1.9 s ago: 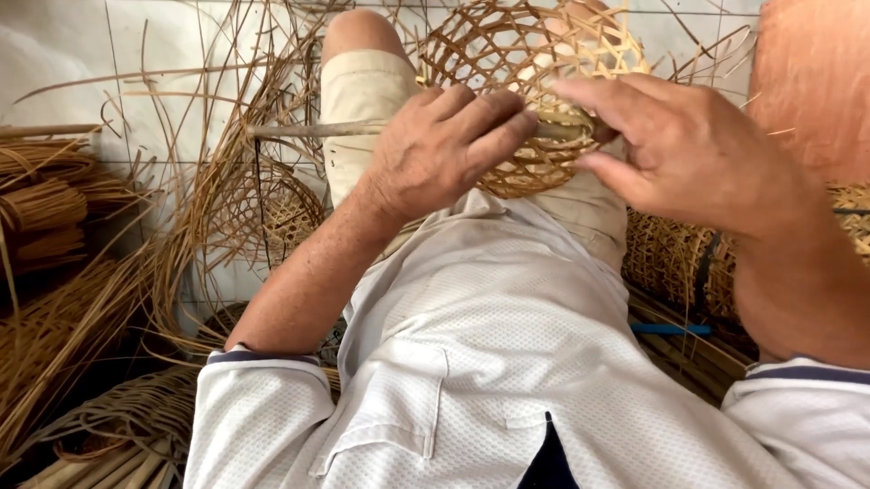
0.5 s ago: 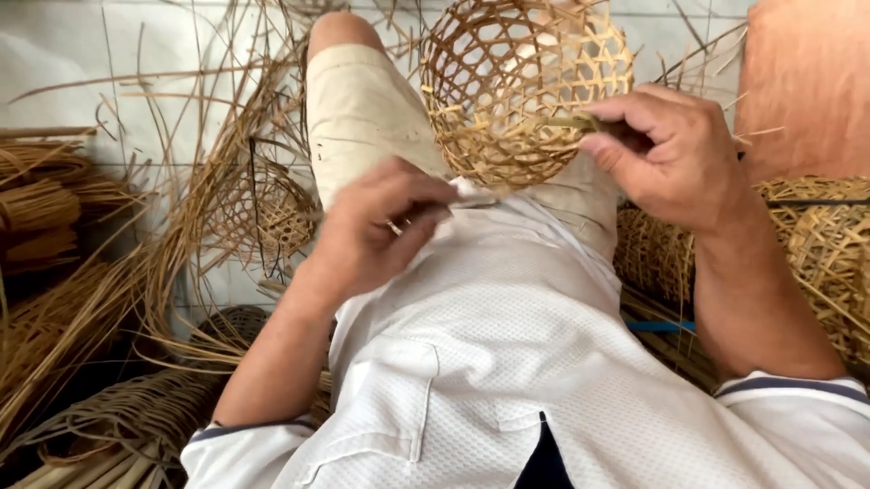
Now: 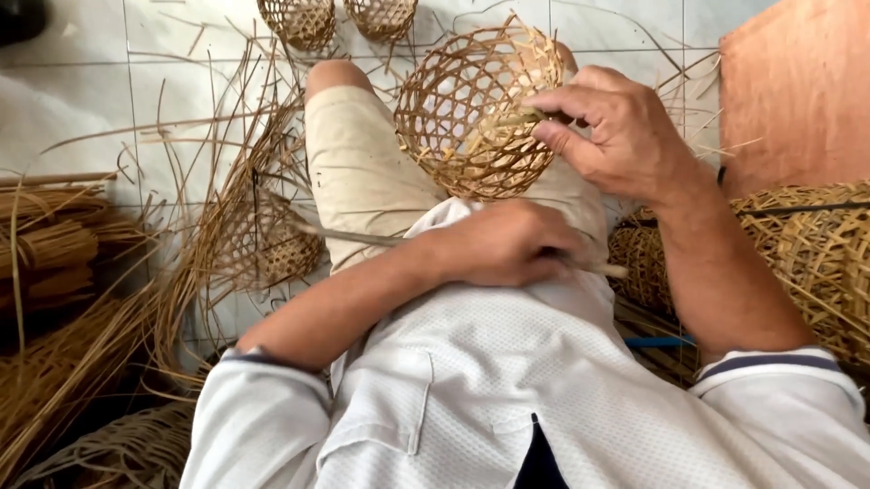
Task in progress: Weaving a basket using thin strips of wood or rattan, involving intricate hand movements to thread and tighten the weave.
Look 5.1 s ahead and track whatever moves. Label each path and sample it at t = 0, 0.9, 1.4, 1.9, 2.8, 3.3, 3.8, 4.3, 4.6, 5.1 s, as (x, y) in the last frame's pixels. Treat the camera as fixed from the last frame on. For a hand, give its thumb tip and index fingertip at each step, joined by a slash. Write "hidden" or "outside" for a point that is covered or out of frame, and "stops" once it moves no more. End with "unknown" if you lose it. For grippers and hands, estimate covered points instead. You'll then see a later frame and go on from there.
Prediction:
open-weave rattan basket: (480, 111) (477, 102) (483, 120) (463, 117) (464, 111) (476, 115) (474, 114) (469, 113) (475, 114) (460, 113)
long flat gray-brown rattan strip: (442, 249) (448, 209) stops
left hand: (560, 272)/(576, 264) (513, 153)/(519, 134) (521, 135)/(517, 132) (502, 112)/(498, 108) (481, 118)/(487, 108) (491, 158)/(509, 147) (536, 201)/(504, 107) (516, 181)/(500, 98) (518, 196)/(517, 108) (523, 186)/(518, 112)
right hand: (540, 130)/(529, 108) (510, 165)/(510, 138) (494, 187)/(538, 145) (527, 165)/(518, 141) (537, 165)/(532, 124) (561, 170)/(562, 120) (544, 140)/(555, 112) (540, 129)/(538, 121) (543, 118)/(539, 107) (538, 148)/(528, 130)

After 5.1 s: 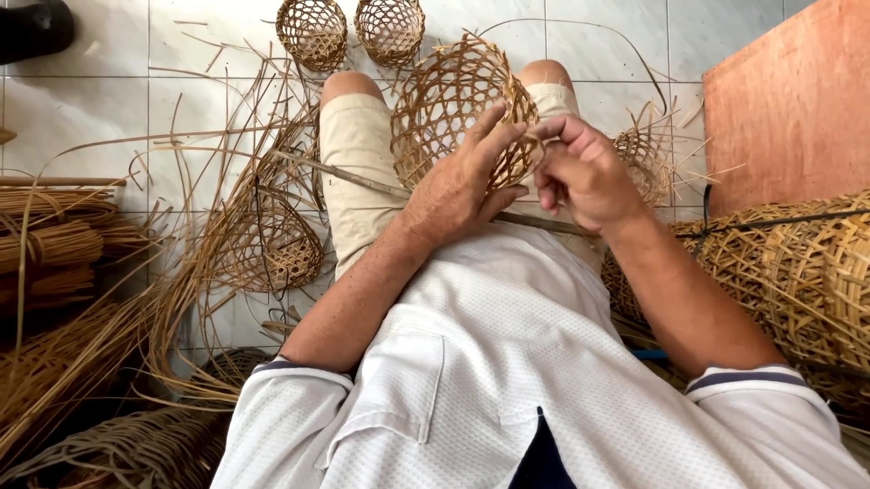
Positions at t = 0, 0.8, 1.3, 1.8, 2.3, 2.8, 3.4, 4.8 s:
open-weave rattan basket: (464, 114) (477, 112) (484, 112) (481, 113) (477, 112) (474, 112) (477, 111) (470, 113)
left hand: (524, 188)/(520, 114) (512, 163)/(529, 138) (519, 168)/(537, 153) (509, 161)/(505, 158) (527, 181)/(521, 177) (516, 149)/(509, 151) (501, 165)/(512, 148) (506, 180)/(507, 169)
right hand: (538, 151)/(529, 133) (543, 149)/(539, 160) (535, 140)/(532, 150) (537, 171)/(536, 136) (521, 177)/(517, 162) (505, 172)/(513, 159) (508, 162)/(519, 160) (511, 180)/(505, 170)

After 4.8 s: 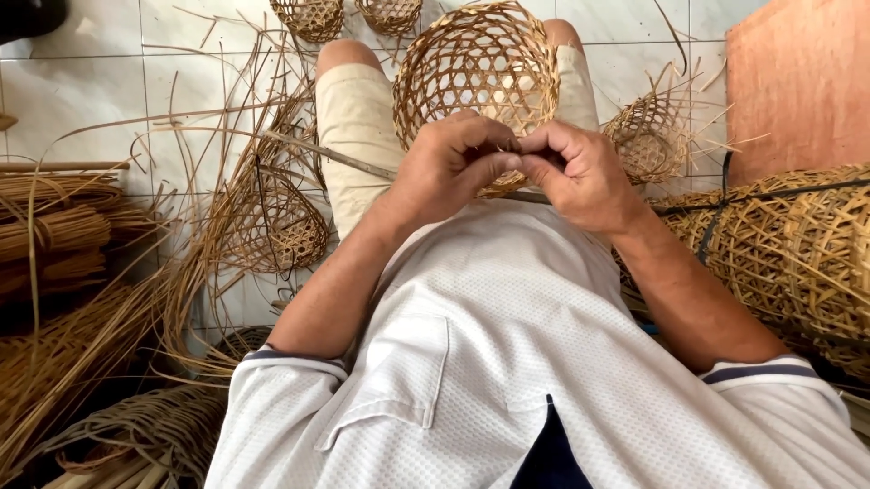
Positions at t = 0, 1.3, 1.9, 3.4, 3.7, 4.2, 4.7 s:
left hand: (514, 160)/(515, 149) (516, 168)/(515, 158) (510, 177)/(505, 171) (512, 149)/(512, 139) (509, 155)/(499, 150) (505, 157)/(498, 150) (513, 166)/(506, 156)
right hand: (520, 160)/(513, 150) (522, 156)/(530, 157) (525, 171)/(521, 144) (515, 158)/(522, 129) (506, 156)/(510, 134) (526, 152)/(517, 140) (519, 173)/(519, 150)

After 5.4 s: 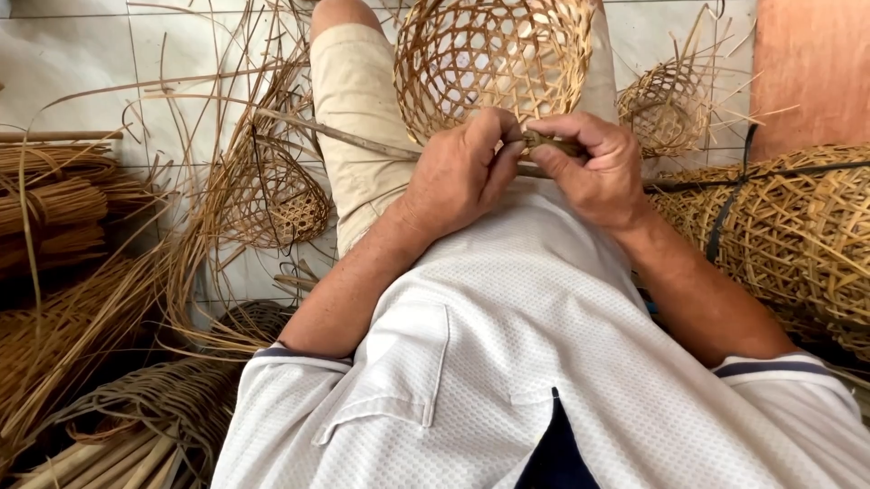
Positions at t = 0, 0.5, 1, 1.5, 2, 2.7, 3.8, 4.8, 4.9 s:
open-weave rattan basket: (492, 68) (488, 71) (487, 63) (487, 67) (484, 68) (482, 63) (475, 64) (468, 56) (466, 61)
left hand: (521, 150)/(513, 141) (505, 151)/(503, 134) (516, 153)/(525, 129) (524, 157)/(534, 131) (520, 164)/(529, 144) (517, 166)/(514, 136) (506, 146)/(503, 148) (507, 131)/(504, 123) (505, 128)/(504, 111)
right hand: (531, 154)/(531, 129) (537, 144)/(529, 126) (529, 165)/(549, 150) (524, 165)/(540, 158) (520, 172)/(534, 179) (510, 171)/(523, 171) (494, 182)/(510, 185) (539, 140)/(544, 114) (528, 141)/(528, 111)

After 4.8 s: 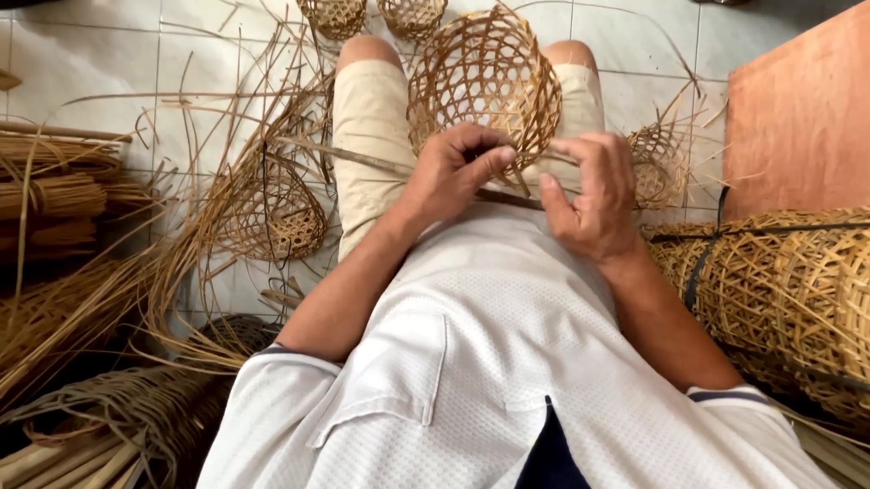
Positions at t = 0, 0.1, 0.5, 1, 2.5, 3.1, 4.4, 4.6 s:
open-weave rattan basket: (484, 92) (481, 97) (479, 96) (492, 96) (499, 105) (498, 104) (492, 102) (492, 101)
long flat gray-brown rattan strip: (451, 185) (451, 185) (451, 185) (451, 185) (500, 212) (339, 190) (392, 149) (395, 152)
left hand: (513, 161)/(510, 154) (511, 158)/(511, 143) (524, 204)/(514, 104) (545, 176)/(530, 102) (558, 223)/(554, 222) (410, 181)/(408, 179) (455, 148)/(450, 135) (457, 149)/(440, 138)
right hand: (540, 173)/(546, 150) (530, 173)/(532, 147) (550, 146)/(543, 133) (548, 142)/(542, 142) (604, 91)/(593, 83) (592, 99)/(589, 94) (579, 113)/(575, 99) (576, 116)/(572, 102)

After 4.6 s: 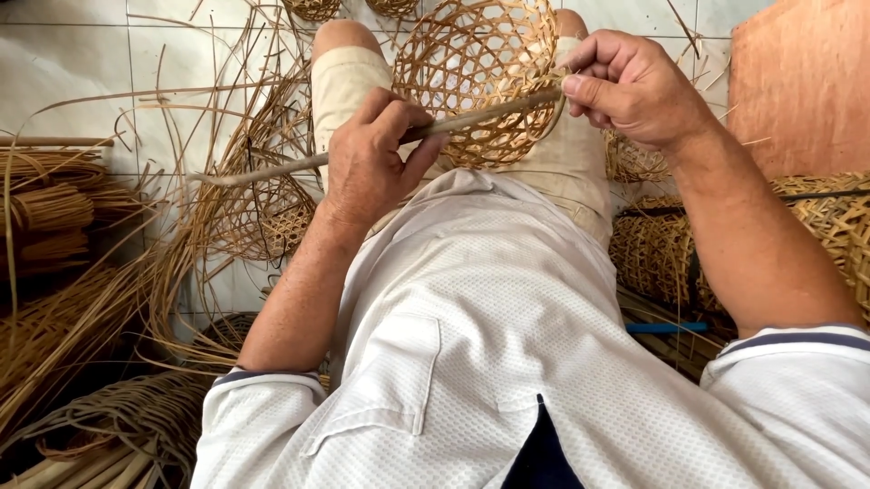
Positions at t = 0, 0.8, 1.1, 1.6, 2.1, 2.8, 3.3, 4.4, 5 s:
long flat gray-brown rattan strip: (378, 145) (409, 146) (416, 135) (424, 136) (437, 140) (451, 142) (443, 141) (423, 129) (435, 131)
left hand: (444, 136)/(425, 126) (490, 133)/(489, 121) (481, 139)/(496, 118) (506, 140)/(533, 103) (509, 130)/(533, 79) (546, 145)/(558, 65) (539, 132)/(544, 81) (550, 128)/(512, 109) (563, 152)/(529, 95)
right hand: (567, 91)/(562, 76) (545, 101)/(545, 91) (560, 111)/(562, 100) (570, 109)/(560, 92) (534, 139)/(558, 78) (580, 88)/(575, 80) (597, 123)/(577, 74) (588, 128)/(578, 119) (584, 105)/(577, 98)

